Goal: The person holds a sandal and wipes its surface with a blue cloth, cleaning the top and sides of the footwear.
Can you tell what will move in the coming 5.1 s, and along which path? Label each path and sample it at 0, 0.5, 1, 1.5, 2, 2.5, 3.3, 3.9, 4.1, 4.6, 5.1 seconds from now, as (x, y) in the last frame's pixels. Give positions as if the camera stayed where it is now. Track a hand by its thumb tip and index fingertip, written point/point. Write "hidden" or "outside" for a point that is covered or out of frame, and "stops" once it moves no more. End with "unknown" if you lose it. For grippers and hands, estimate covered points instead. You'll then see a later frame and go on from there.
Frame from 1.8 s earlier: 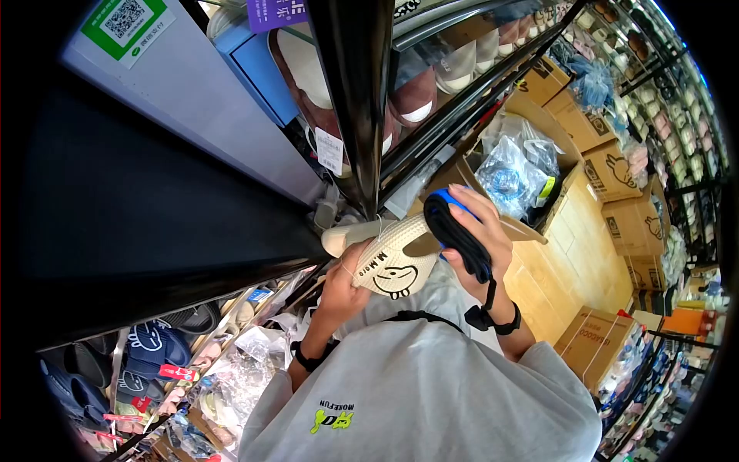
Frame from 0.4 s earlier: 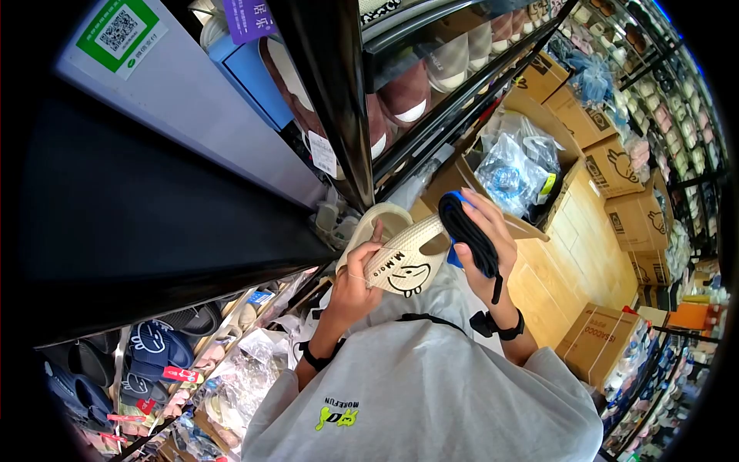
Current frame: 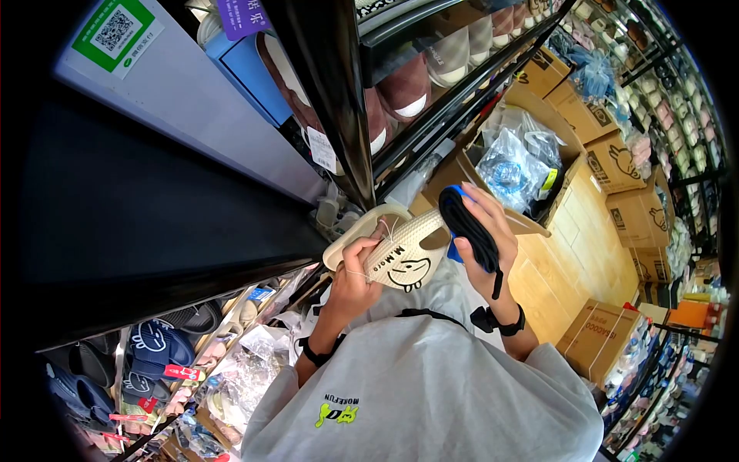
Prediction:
blue and black cloth: (468, 228) (465, 225) (468, 225) (467, 227) (465, 229) (463, 227) (452, 219) (454, 219) (457, 220) (460, 227) (461, 219)
left hand: (383, 259)/(370, 238) (383, 257)/(386, 232) (388, 256)/(410, 246) (387, 258)/(417, 251) (379, 265)/(380, 224) (369, 271)/(374, 223) (372, 268)/(373, 222) (367, 262)/(378, 219) (371, 261)/(382, 219) stops

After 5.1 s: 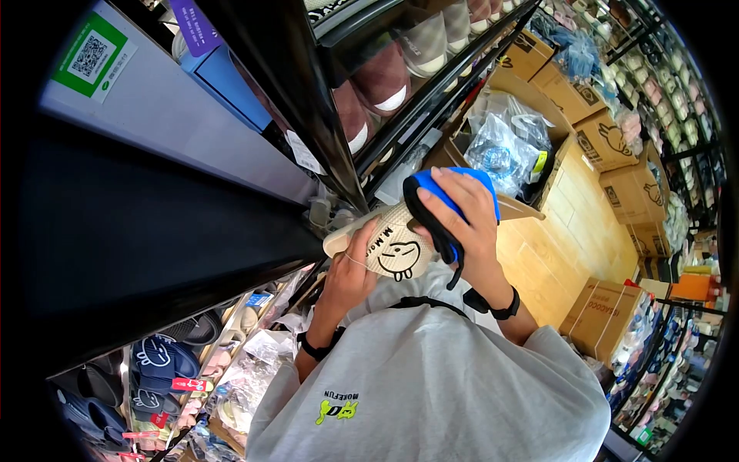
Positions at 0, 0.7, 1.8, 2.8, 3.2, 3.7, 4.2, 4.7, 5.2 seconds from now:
cream rabbit-print sandals: (387, 240) (381, 235) (368, 239) (355, 241) (350, 239) (345, 237) (348, 235) (353, 236) (354, 235)
blue and black cloth: (448, 210) (440, 217) (420, 220) (405, 230) (406, 229) (398, 230) (400, 233) (405, 234) (407, 234)
left hand: (368, 255)/(372, 213) (369, 256)/(371, 213) (361, 258)/(356, 219) (356, 258)/(350, 213) (354, 254)/(346, 211) (358, 255)/(339, 217) (367, 256)/(338, 217) (359, 254)/(348, 212) (368, 252)/(349, 217)
right hand: (416, 225)/(418, 189) (405, 248)/(402, 213) (385, 261)/(377, 219) (383, 274)/(358, 249) (378, 272)/(357, 243) (371, 272)/(352, 245) (379, 271)/(354, 251) (382, 271)/(360, 250) (383, 272)/(363, 249)

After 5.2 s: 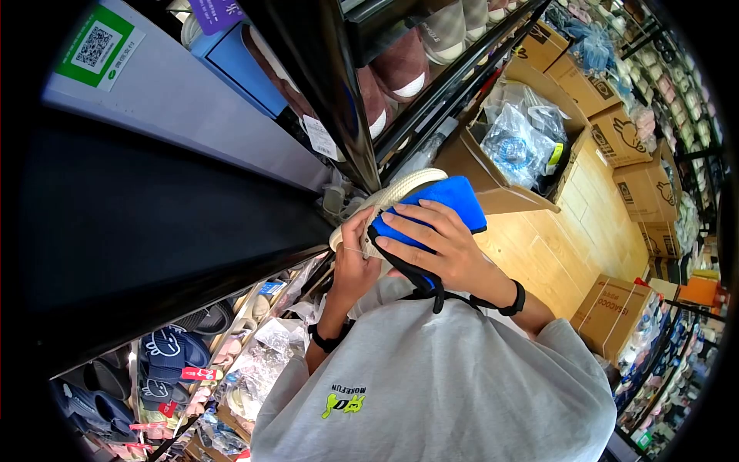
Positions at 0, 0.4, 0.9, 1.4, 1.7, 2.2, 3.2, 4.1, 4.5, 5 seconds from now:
cream rabbit-print sandals: (371, 223) (370, 218) (371, 217) (363, 218) (361, 218) (363, 218) (371, 218) (376, 211) (380, 209) (384, 211)
blue and black cloth: (426, 223) (427, 215) (428, 213) (418, 214) (413, 213) (416, 216) (425, 223) (430, 222) (436, 220) (441, 225)
left hand: (385, 240)/(366, 205) (371, 239)/(362, 194) (375, 235)/(364, 193) (368, 235)/(355, 200) (367, 236)/(348, 204) (365, 234)/(348, 204) (371, 239)/(349, 211) (369, 239)/(347, 215) (372, 235)/(354, 214) (380, 232)/(364, 219)
right hand: (401, 262)/(381, 238) (400, 257)/(384, 227) (396, 251)/(384, 219) (389, 257)/(376, 222) (387, 256)/(373, 221) (391, 257)/(378, 220) (397, 263)/(387, 232) (407, 262)/(390, 238) (410, 263)/(396, 232) (412, 270)/(399, 237)

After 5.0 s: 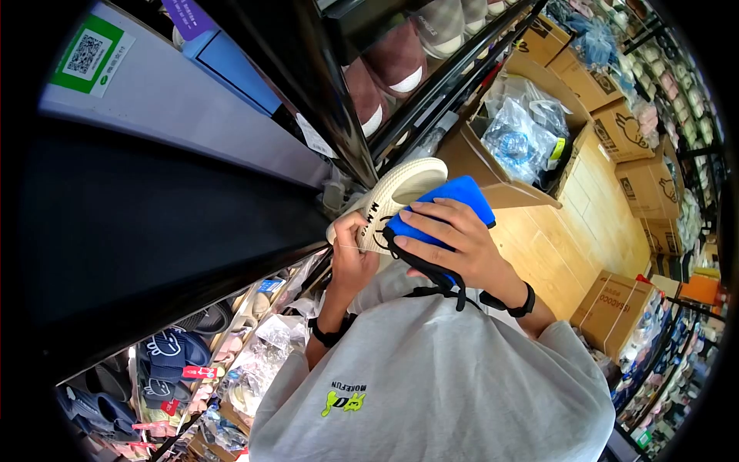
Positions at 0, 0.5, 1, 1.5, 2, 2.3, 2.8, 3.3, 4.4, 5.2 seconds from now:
cream rabbit-print sandals: (382, 209) (388, 209) (382, 210) (377, 210) (370, 212) (370, 215) (369, 216) (369, 220) (378, 218) (372, 218)
blue and black cloth: (439, 224) (447, 222) (439, 223) (426, 217) (419, 215) (421, 223) (418, 225) (420, 224) (425, 234) (422, 226)
left hand: (378, 231)/(361, 217) (385, 231)/(367, 210) (374, 234)/(359, 194) (371, 233)/(353, 202) (363, 235)/(345, 190) (362, 234)/(353, 187) (362, 237)/(355, 191) (367, 238)/(355, 192) (369, 240)/(361, 197) (375, 238)/(356, 199)
right hand: (409, 270)/(396, 237) (418, 261)/(408, 226) (411, 258)/(400, 224) (405, 246)/(396, 206) (399, 245)/(387, 207) (397, 255)/(381, 223) (393, 259)/(376, 227) (397, 257)/(379, 225) (401, 277)/(381, 252) (399, 266)/(380, 237)

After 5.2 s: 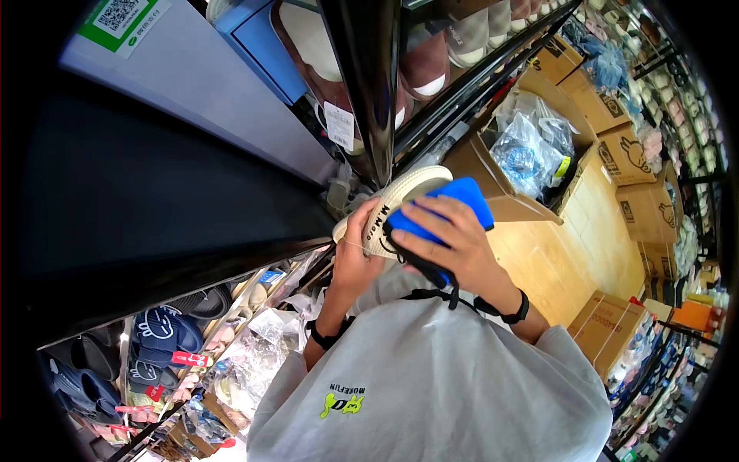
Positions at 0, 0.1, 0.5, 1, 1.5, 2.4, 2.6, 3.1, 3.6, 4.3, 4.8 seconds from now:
blue and black cloth: (438, 224) (436, 230) (430, 234) (436, 236) (434, 234) (447, 227) (445, 228) (444, 231) (447, 227) (438, 229) (455, 215)
left hand: (385, 235)/(370, 194) (386, 237)/(372, 195) (390, 241)/(378, 196) (390, 238)/(379, 201) (379, 247)/(385, 198) (381, 241)/(384, 187) (380, 241)/(385, 191) (383, 243)/(384, 191) (380, 243)/(385, 190) (377, 242)/(388, 184) (380, 239)/(378, 190)
right hand: (411, 262)/(397, 230) (411, 269)/(391, 249) (402, 274)/(383, 255) (403, 276)/(387, 255) (403, 277)/(386, 253) (410, 267)/(403, 233) (410, 269)/(404, 234) (407, 268)/(401, 234) (414, 257)/(411, 219) (404, 265)/(392, 236) (424, 248)/(426, 213)

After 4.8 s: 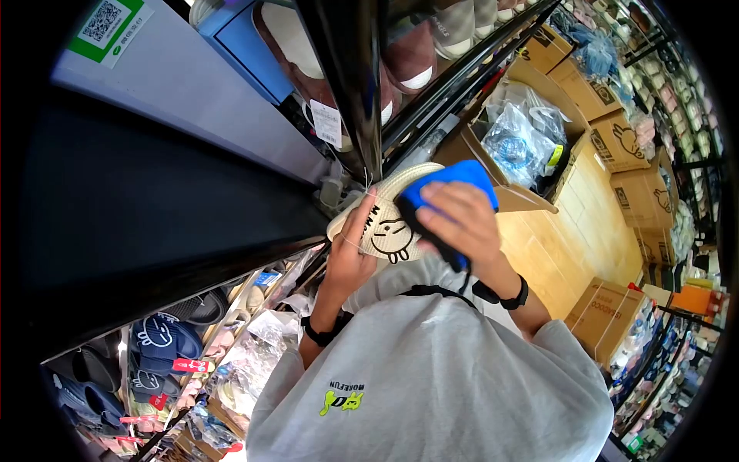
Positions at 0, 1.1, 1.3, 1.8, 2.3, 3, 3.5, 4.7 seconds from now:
cream rabbit-print sandals: (387, 216) (388, 222) (396, 220) (384, 211) (386, 200) (392, 194) (400, 193) (380, 200)
blue and black cloth: (447, 208) (450, 208) (454, 200) (441, 212) (438, 218) (442, 214) (433, 227) (430, 215)
left hand: (373, 236)/(369, 186) (389, 233)/(393, 190) (387, 231)/(391, 187) (386, 226)/(389, 176) (378, 226)/(387, 174) (379, 225)/(383, 169) (376, 223)/(381, 163) (364, 232)/(360, 175)
right hand: (417, 242)/(417, 208) (411, 246)/(408, 208) (420, 236)/(417, 196) (405, 249)/(398, 216) (400, 258)/(395, 222) (406, 257)/(394, 228) (406, 271)/(387, 254) (402, 262)/(391, 230)

